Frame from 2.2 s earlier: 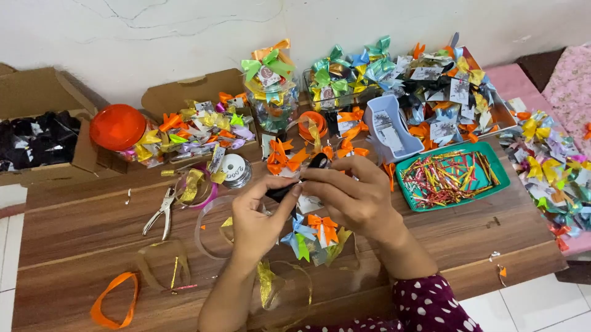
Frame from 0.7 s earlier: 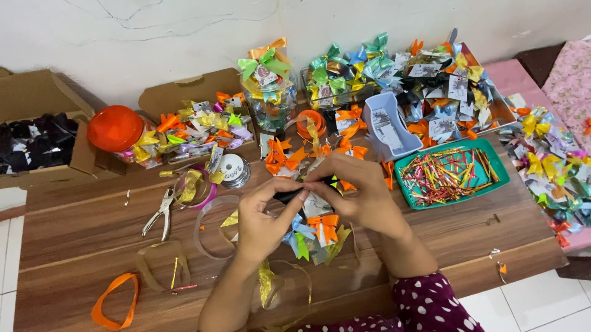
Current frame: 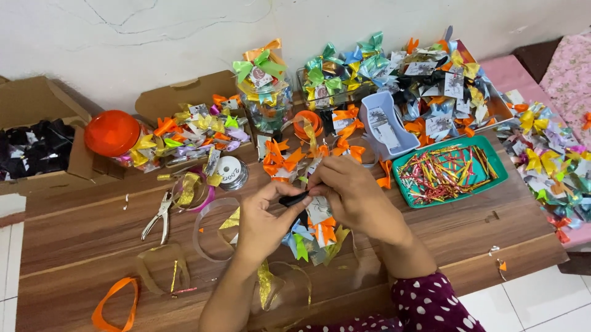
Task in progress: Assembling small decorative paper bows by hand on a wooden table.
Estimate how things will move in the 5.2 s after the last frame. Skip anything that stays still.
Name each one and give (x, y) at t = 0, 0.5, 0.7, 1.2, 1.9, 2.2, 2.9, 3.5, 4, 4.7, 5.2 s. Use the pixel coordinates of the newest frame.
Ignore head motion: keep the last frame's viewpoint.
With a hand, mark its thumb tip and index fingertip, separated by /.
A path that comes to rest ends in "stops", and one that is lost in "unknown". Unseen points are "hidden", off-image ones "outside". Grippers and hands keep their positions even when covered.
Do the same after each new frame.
black ribbon bow with cream tag: (305, 200) (298, 199) (297, 193) (296, 180) (473, 74) (442, 58) (430, 69) stops
black ribbon bow with white tag: (270, 144) (270, 144) (270, 144) (270, 144) (270, 144) (270, 144) (270, 144) (270, 144) (270, 144) (289, 158) (298, 151)
sheer gold ribbon strip: (308, 133) (308, 133) (308, 133) (308, 133) (308, 133) (308, 133) (308, 133) (304, 145) (287, 143) (284, 151) (281, 159)
left hand: (310, 199)/(303, 192) (303, 190)/(293, 170) (298, 185)/(293, 178) (271, 177)/(272, 160) (269, 179)/(271, 165) (264, 179)/(268, 167) (238, 185)/(243, 181) (247, 184)/(252, 182) (251, 183)/(255, 181) (253, 184)/(258, 180) (258, 183)/(262, 177)
right hand: (308, 186)/(310, 191) (317, 173)/(306, 162) (306, 188)/(300, 148) (316, 178)/(323, 113) (484, 85)/(502, 79) (449, 65)/(454, 58) (325, 148)/(315, 127) (313, 192)/(312, 190) (297, 171)/(278, 137) (308, 159)/(296, 140) (306, 143)/(300, 142)

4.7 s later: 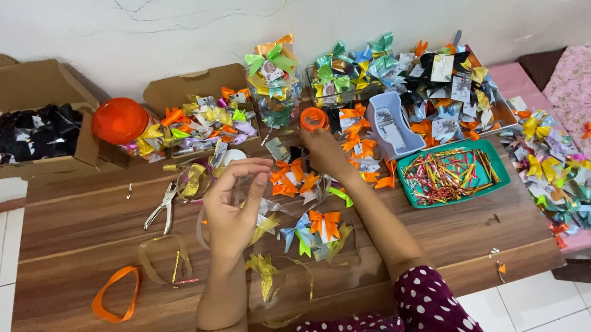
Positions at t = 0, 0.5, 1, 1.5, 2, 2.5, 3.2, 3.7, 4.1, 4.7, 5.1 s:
black ribbon bow with white tag: (297, 151) (309, 142) (401, 80) (441, 63) stops
orange ribbon bow with tag: (352, 117) (352, 117) (352, 117) (352, 117) (344, 127) (343, 139) (336, 146) stops
orange satin ribbon bow: (282, 172) (282, 172) (282, 172) (282, 172) (282, 172) (282, 172) (283, 175) (289, 146) (297, 164) (289, 163) (294, 170)
left hand: (265, 172)/(269, 169) (270, 171)/(274, 167) (271, 170)/(276, 167) (266, 166)/(270, 165) (264, 167)/(269, 165) (268, 169)/(272, 168) (267, 169)/(272, 168) (280, 173)/(275, 157) (291, 181)/(289, 174) (309, 200)/(296, 174) (288, 190)/(291, 184)
right hand: (312, 155)/(301, 136) (312, 138)/(307, 136) (413, 89)/(423, 80) (428, 84)/(426, 74) (353, 134)/(354, 127) (353, 133)/(352, 131) (291, 180)/(285, 163) (291, 169)/(293, 165) (284, 195)/(292, 200) (308, 182)/(302, 171) (296, 180)/(292, 178)

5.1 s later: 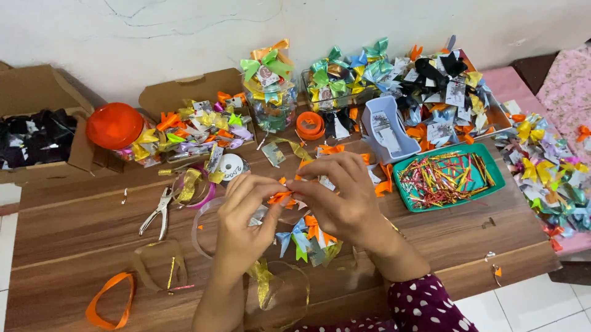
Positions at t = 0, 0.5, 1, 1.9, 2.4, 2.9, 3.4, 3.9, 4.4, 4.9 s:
orange satin ribbon bow: (286, 193) (287, 188) (288, 187) (288, 187) (280, 190) (293, 195) (316, 204) (336, 213) (316, 186) (320, 192)
left hand: (285, 197)/(288, 192) (273, 190)/(278, 186) (273, 191)/(277, 186) (272, 191)/(277, 186) (274, 196)/(273, 184) (272, 201)/(279, 189) (283, 206)/(294, 212) (299, 216)/(303, 211) (288, 194)/(284, 186) (284, 195)/(282, 188)
right hand: (293, 188)/(289, 186) (282, 182)/(282, 180) (282, 182)/(281, 182) (277, 183)/(280, 182) (281, 188)/(290, 189) (289, 196)/(289, 192) (303, 216)/(298, 211) (307, 210)/(306, 214) (296, 213)/(294, 158) (326, 168)/(298, 149)

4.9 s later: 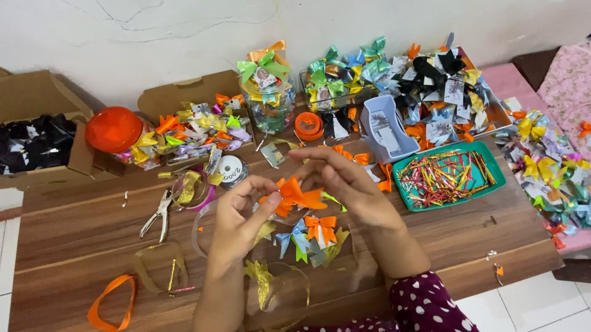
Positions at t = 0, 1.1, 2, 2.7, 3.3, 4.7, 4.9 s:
orange satin ribbon bow: (294, 196) (284, 187) (277, 197) (279, 192) (282, 196) (276, 181) (277, 181)
left hand: (280, 197)/(278, 190) (273, 181)/(269, 182) (283, 196)/(279, 182) (283, 194)/(275, 181) (292, 199)/(288, 184) (268, 180)/(266, 176) (274, 182)/(272, 176)
right hand: (320, 169)/(293, 151) (305, 190)/(297, 140) (290, 188)/(285, 191) (288, 192)/(286, 191) (295, 185)/(292, 186) (304, 182)/(299, 178) (288, 189)/(283, 183)

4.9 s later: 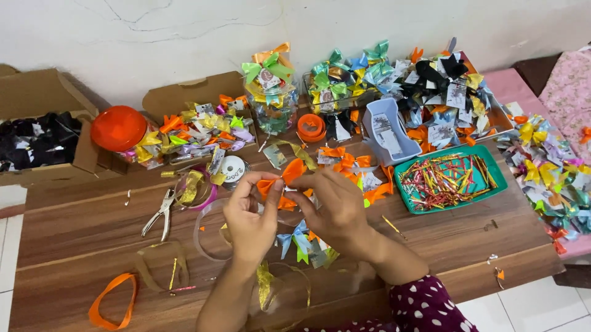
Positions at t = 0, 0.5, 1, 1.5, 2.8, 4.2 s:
orange satin ribbon bow: (282, 180) (290, 190) (296, 191) (293, 192) (279, 177) (283, 177)
left hand: (279, 181)/(277, 175) (300, 185)/(298, 182) (296, 189)/(293, 182) (296, 189)/(297, 185) (267, 175)/(265, 171) (281, 176)/(282, 175)
right hand: (293, 188)/(288, 182) (312, 193)/(321, 170) (304, 182)/(311, 147) (302, 182)/(298, 186) (279, 180)/(280, 178) (288, 195)/(286, 196)

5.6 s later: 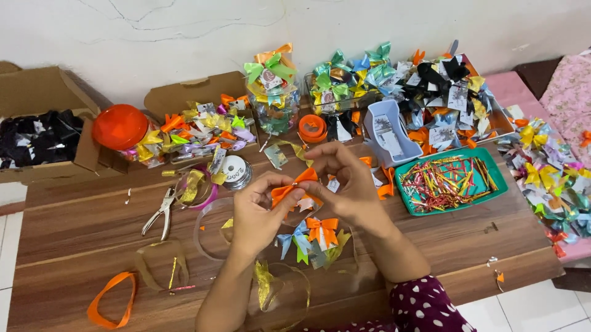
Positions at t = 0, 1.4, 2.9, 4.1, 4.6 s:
left hand: (301, 193)/(294, 184) (302, 193)/(299, 188) (283, 178)/(285, 179) (306, 189)/(304, 184) (302, 189)/(301, 185)
right hand: (300, 187)/(307, 154) (305, 182)/(306, 169) (291, 193)/(298, 205) (304, 167)/(300, 180) (298, 176)/(297, 168)

